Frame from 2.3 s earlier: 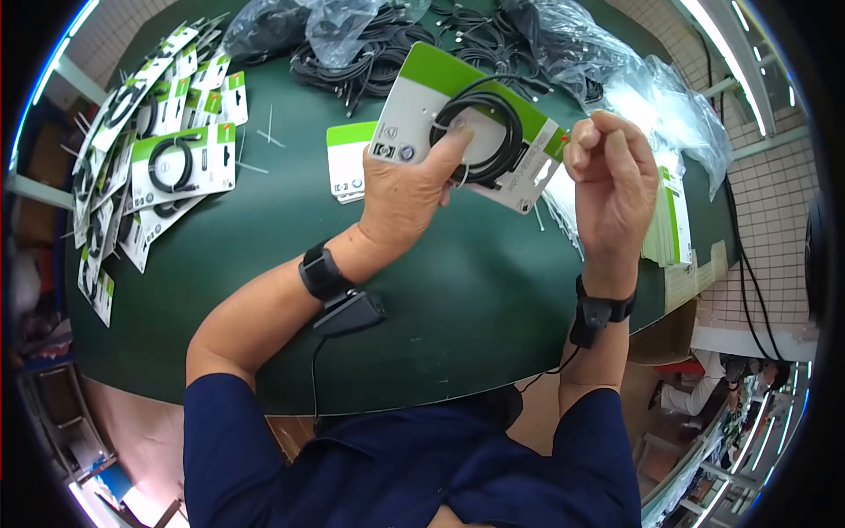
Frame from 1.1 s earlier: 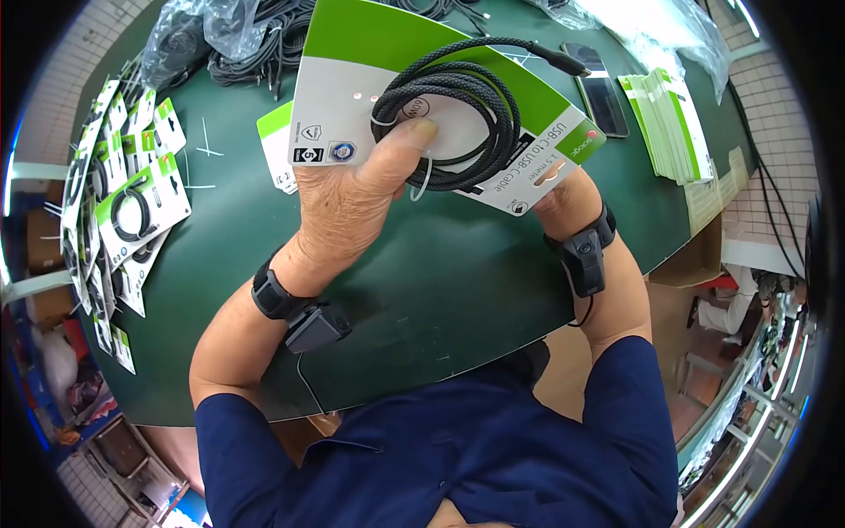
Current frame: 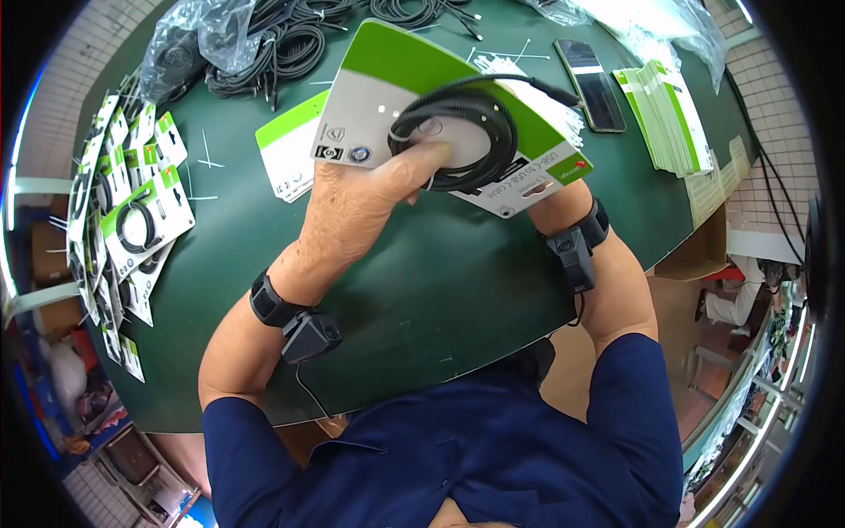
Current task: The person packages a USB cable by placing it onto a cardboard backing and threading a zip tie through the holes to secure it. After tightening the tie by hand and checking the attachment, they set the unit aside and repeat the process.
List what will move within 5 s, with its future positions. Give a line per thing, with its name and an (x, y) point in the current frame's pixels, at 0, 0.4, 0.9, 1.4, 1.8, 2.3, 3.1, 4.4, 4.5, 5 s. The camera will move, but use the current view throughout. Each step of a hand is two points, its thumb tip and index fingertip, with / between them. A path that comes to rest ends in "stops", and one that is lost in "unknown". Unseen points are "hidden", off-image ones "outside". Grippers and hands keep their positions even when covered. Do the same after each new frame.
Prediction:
green and white backing card: (446, 121) (411, 246) (403, 225) (371, 86) (380, 88) (378, 104) (385, 101) (407, 254) (407, 254) (402, 150)
coiled black USB cable: (453, 137) (479, 313) (468, 298) (349, 100) (362, 87) (357, 101) (365, 101) (489, 309) (488, 310) (414, 181)
white zip tie: (430, 181) (423, 177) (416, 165) (390, 139) (372, 122) (369, 134) (362, 153) (424, 144) (423, 145) (404, 141)
left hand: (441, 147)/(429, 130) (420, 211)/(405, 193) (404, 201)/(380, 187) (355, 124)/(353, 100) (372, 123)/(375, 94) (376, 138)/(364, 106) (354, 119)/(360, 91) (419, 212)/(394, 195) (420, 212)/(395, 195) (416, 173)/(398, 157)
right hand: (454, 129)/(434, 105) (429, 132)/(432, 144) (432, 128)/(438, 133) (458, 66)/(444, 51) (446, 85)/(442, 59) (432, 106)/(434, 76) (479, 48)/(444, 69) (410, 155)/(424, 154) (412, 153)/(427, 152) (446, 123)/(436, 112)

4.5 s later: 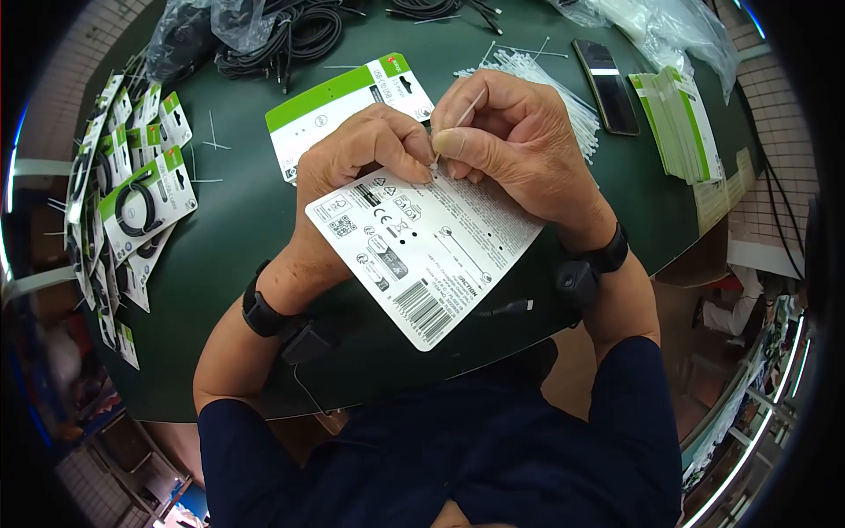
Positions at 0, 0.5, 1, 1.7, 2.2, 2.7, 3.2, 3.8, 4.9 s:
green and white backing card: (425, 248) (424, 139) (417, 98) (435, 98) (420, 178) (422, 168) (413, 147) (413, 149) (449, 188)
coiled black USB cable: (507, 309) (435, 173) (407, 85) (427, 90) (414, 183) (410, 172) (411, 164) (413, 167) (440, 204)
white zip tie: (449, 135) (427, 130) (409, 126) (418, 136) (422, 213) (415, 197) (400, 186) (405, 184) (416, 165)
left hand: (440, 204)/(415, 185) (437, 164)/(419, 146) (392, 107)/(409, 96) (391, 103)/(381, 76) (391, 177)/(395, 124) (389, 177)/(401, 128) (383, 178)/(384, 153) (381, 169)/(381, 158) (404, 206)/(404, 197)
right hand: (437, 142)/(452, 143) (473, 114)/(463, 103) (473, 90)/(462, 64) (490, 97)/(473, 64) (465, 158)/(457, 135) (451, 146)/(444, 121) (441, 152)/(448, 138) (442, 154)/(448, 140) (521, 121)/(538, 120)

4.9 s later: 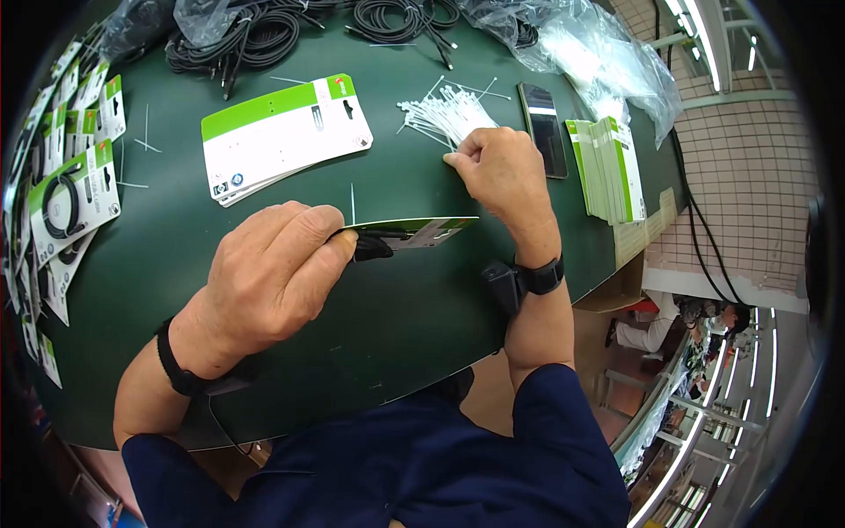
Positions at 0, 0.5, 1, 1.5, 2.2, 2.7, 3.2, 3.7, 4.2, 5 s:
green and white backing card: (383, 231) (393, 234) (424, 233) (414, 240) (414, 233) (414, 234) (415, 234) (415, 240) (419, 249) (377, 253)
coiled black USB cable: (372, 247) (382, 250) (414, 245) (406, 249) (403, 244) (404, 245) (405, 247) (409, 251) (410, 261) (368, 255)
white zip tie: (353, 205) (370, 204) (412, 203) (395, 204) (390, 205) hidden hidden hidden hidden (381, 284)
white zip tie: (453, 152) (469, 168) (467, 162) (439, 151) (401, 165) (397, 166) (400, 216) (399, 241) (400, 247) (372, 189)
left hand: (335, 245)/(338, 237) (345, 248)/(350, 243) (373, 240)/(389, 232) (360, 253)/(374, 236) (364, 241)/(371, 235) (366, 242)/(372, 237) (366, 240)/(374, 235) (371, 243)/(374, 243) (375, 251)/(374, 253) (345, 229)/(353, 214)
right hand: (453, 161)/(469, 161) (465, 138)/(469, 140) (465, 137)/(447, 122) (441, 146)/(436, 146) (400, 143)/(398, 151) (391, 162)/(396, 169) (396, 182)/(396, 188) (393, 217)/(391, 219) (390, 225)/(377, 210) (394, 205)/(391, 182)

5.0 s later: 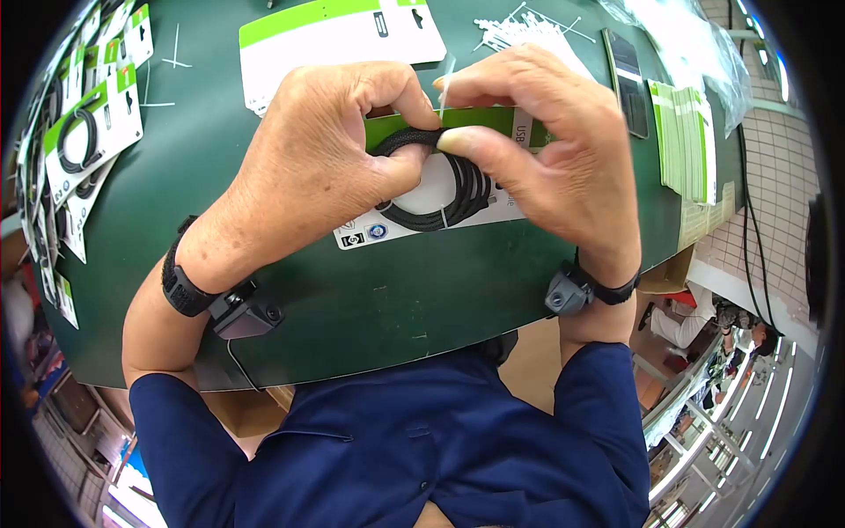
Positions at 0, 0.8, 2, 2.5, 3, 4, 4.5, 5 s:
green and white backing card: (442, 178) (430, 180) (433, 203) (436, 206) (436, 208) (424, 190) (418, 165) (416, 168)
coiled black USB cable: (430, 180) (430, 175) (432, 193) (434, 198) (434, 201) (422, 185) (408, 161) (407, 164)
white zip tie: (444, 218) (449, 218) (450, 233) (451, 238) (451, 240) (441, 228) (433, 210) (432, 213)
white zip tie: (445, 95) (442, 102) (440, 114) (444, 109) (445, 112) (439, 133) (437, 117) (437, 120)
left hand: (402, 147)/(414, 127) (405, 143)/(413, 121) (414, 161)/(423, 147) (419, 168)/(427, 154) (418, 174)/(428, 157) (421, 153)/(428, 125) (381, 128)/(413, 102) (380, 131)/(412, 104)
right hand: (471, 118)/(471, 89) (462, 143)/(435, 97) (434, 90)/(459, 93) (449, 78)/(472, 76) (449, 71)/(471, 66) (459, 182)/(427, 152) (438, 154)/(447, 155) (444, 158)/(444, 159)

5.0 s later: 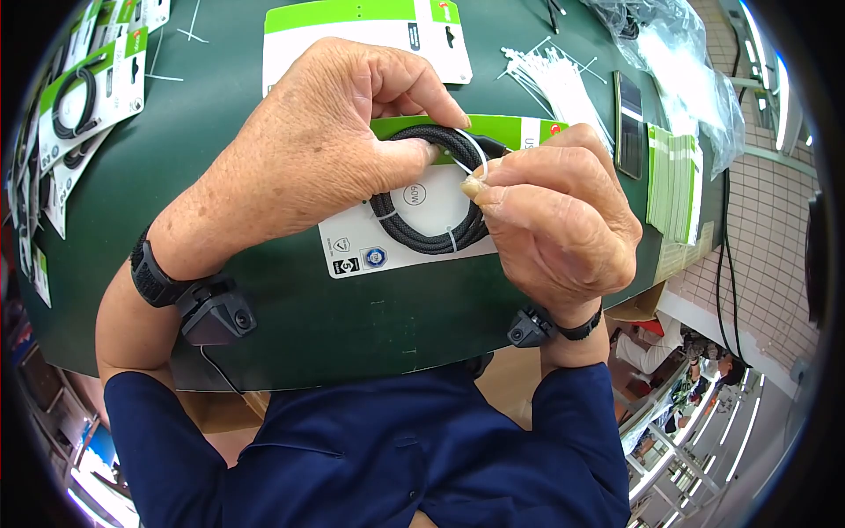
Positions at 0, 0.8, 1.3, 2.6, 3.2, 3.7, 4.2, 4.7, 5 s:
green and white backing card: (442, 194) (442, 194) (443, 196) (440, 210) (460, 206) (461, 198) (455, 198) (474, 208) (486, 200)
coiled black USB cable: (434, 189) (434, 190) (435, 192) (436, 205) (443, 201) (444, 195) (444, 196) (444, 208) (462, 200)
white zip tie: (453, 240) (450, 240) (451, 242) (455, 252) (463, 259) (463, 255) (461, 255) (449, 258) (458, 229)
white zip tie: (479, 154) (477, 152) (476, 153) (449, 164) (457, 155) (456, 149) (468, 152) (464, 167) (478, 145)
left hand: (413, 152)/(447, 130) (415, 155)/(448, 134) (419, 157)/(448, 136) (420, 169)/(451, 153) (408, 152)/(453, 132) (403, 147)/(453, 123) (409, 149)/(456, 131) (415, 175)/(485, 150) (419, 181)/(502, 164)
right hand: (475, 191)/(486, 197) (470, 179)/(488, 180) (469, 180)/(486, 184) (461, 175)/(462, 174) (583, 94)/(589, 79) (477, 195)/(477, 132) (529, 147)/(466, 113) (492, 114)/(493, 120) (507, 115)/(503, 126)

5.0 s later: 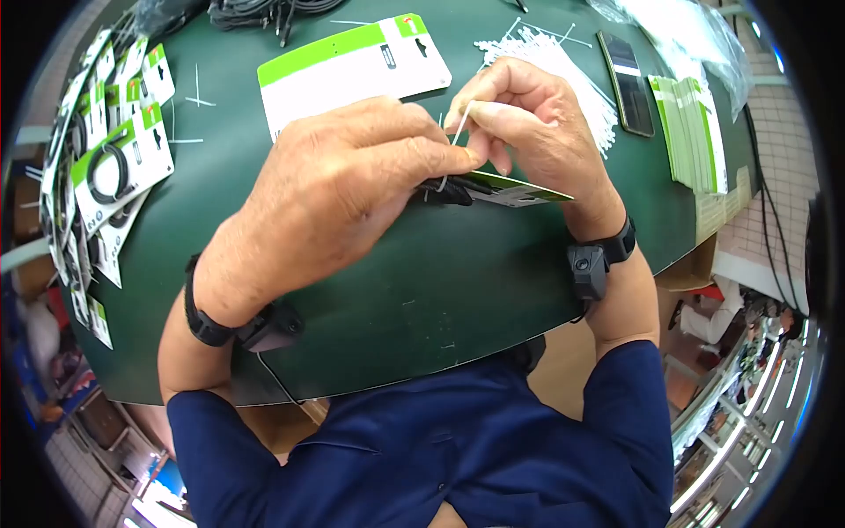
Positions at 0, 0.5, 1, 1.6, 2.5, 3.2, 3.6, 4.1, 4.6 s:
green and white backing card: (469, 187) (485, 186) (429, 57) (443, 79) (459, 105) (436, 100) (441, 112) (431, 105) (427, 99)
coiled black USB cable: (446, 193) (478, 198) (396, 106) (428, 116) (448, 145) (431, 132) (431, 144) (427, 132) (426, 133)
white zip tie: (443, 219) (446, 172) (448, 125) (466, 136) (493, 152) (480, 125) (478, 139) (474, 126) (475, 123)
white zip tie: (456, 140) (448, 140) (347, 75) hidden hidden hidden hidden hidden hidden
left hand: (408, 185)/(470, 152) (435, 200)/(468, 178) (378, 96)/(364, 49) (399, 86)/(401, 58) (442, 117)/(464, 86) (437, 99)/(432, 47) (445, 118)/(461, 82) (431, 98)/(445, 77) (427, 98)/(434, 76)
right hand: (474, 105)/(473, 116) (457, 122)/(453, 134) (539, 46)/(509, 46) (464, 102)/(437, 80) (479, 76)/(455, 53) (471, 81)/(449, 59) (461, 90)/(450, 72) (478, 70)/(448, 57) (472, 92)/(448, 57)

